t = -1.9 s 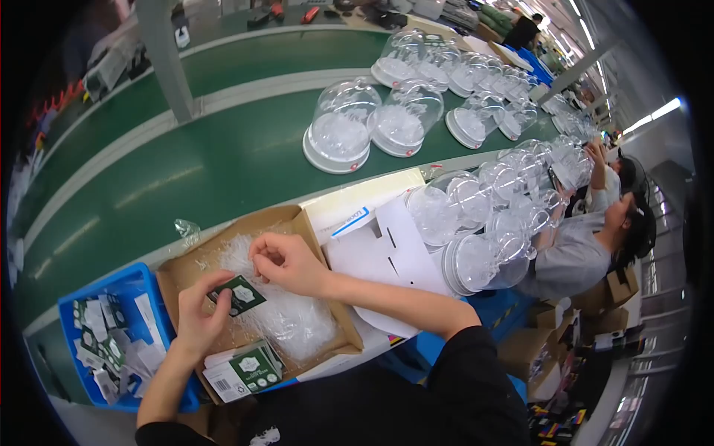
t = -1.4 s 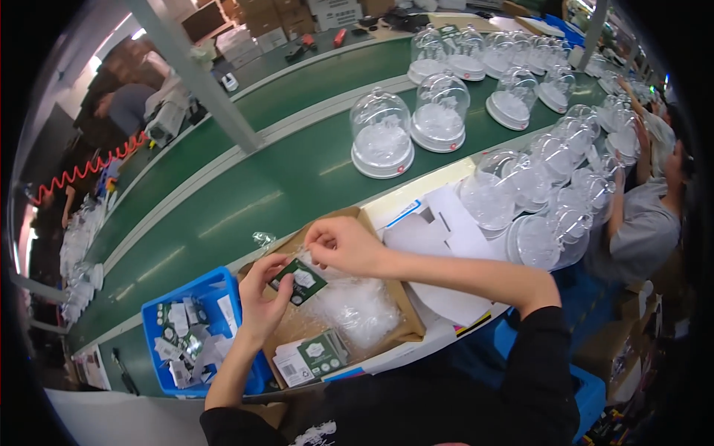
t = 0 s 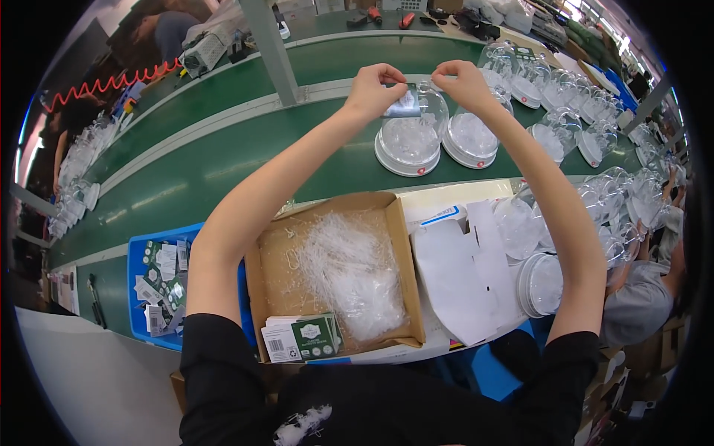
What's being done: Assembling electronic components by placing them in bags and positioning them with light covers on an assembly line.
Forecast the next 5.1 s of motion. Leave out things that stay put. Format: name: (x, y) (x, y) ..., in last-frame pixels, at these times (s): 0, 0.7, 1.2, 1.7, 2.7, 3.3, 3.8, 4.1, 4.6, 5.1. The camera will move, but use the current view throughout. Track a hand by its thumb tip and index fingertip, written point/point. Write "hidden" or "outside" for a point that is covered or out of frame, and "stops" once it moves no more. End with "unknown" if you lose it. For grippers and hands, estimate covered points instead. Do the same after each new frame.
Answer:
clear dome light with white base: (411, 133) (411, 133) (411, 133) (411, 133) (411, 133) (411, 133) (294, 132) (217, 116) (225, 66) (238, 75)
green and white hang tag: (403, 105) (396, 106) (390, 114) (371, 114) (354, 117) (313, 116) (279, 118) (203, 97) hidden hidden
left hand: (406, 88)/(403, 84) (399, 90)/(395, 85) (390, 97)/(386, 93) (399, 83)/(397, 74) (384, 94)/(385, 89) (372, 95)/(369, 91) (302, 87)/(301, 83) (220, 72)/(213, 70) (210, 58)/(209, 54) (227, 73)/(233, 56)
right hand: (434, 79)/(435, 79) (423, 83)/(427, 82) (418, 90)/(421, 90) (412, 88)/(416, 86) (392, 91)/(395, 85) (386, 95)/(383, 84) (390, 155)/(393, 149) (409, 204)/(410, 196) (449, 268)/(447, 261) (440, 262)/(437, 255)

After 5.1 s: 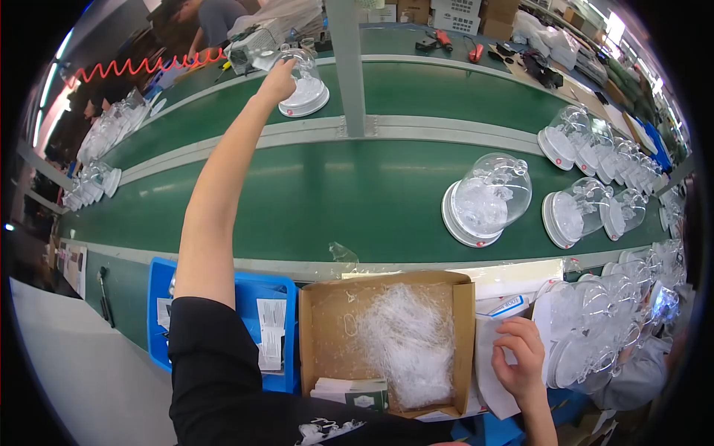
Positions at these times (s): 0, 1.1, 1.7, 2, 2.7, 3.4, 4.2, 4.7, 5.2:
clear dome light with white base: (300, 85) (249, 209) stops
green and white hang tag: (348, 400) (353, 400) (374, 364) (434, 267) (455, 292) (448, 306) (459, 315) stops
left hand: (284, 77)/(292, 58) (349, 396)/(349, 379) (385, 341)/(386, 334) (426, 256)/(445, 242) (447, 285)/(448, 267) (458, 304)/(457, 289) (452, 317)/(460, 312) (455, 319)/(463, 314) (458, 321)/(459, 300)
right hand: (499, 348)/(501, 344) (434, 329)/(436, 324) (449, 326)/(445, 318) (466, 322)/(461, 314) (500, 280)/(495, 266) (472, 309)/(469, 299) (484, 308)/(480, 304) (471, 325)/(468, 320) (472, 325)/(468, 321)

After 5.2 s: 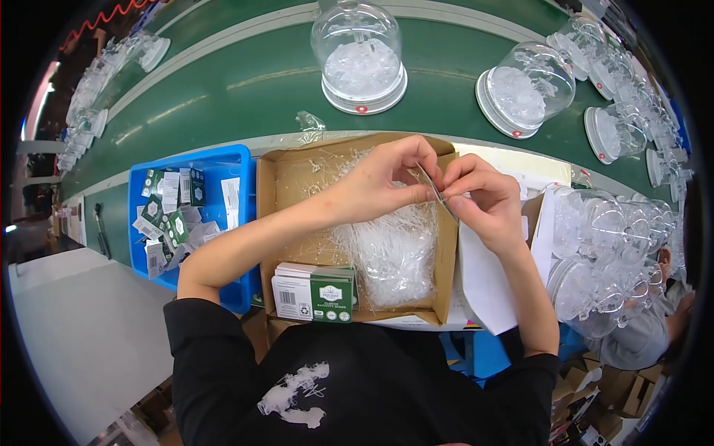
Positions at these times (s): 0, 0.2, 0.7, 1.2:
green and white hang tag: (436, 191) (433, 194) (436, 192) (427, 169)
right hand: (450, 204)/(444, 195) (454, 199)/(446, 191) (458, 178)/(444, 173) (452, 180)/(439, 171)

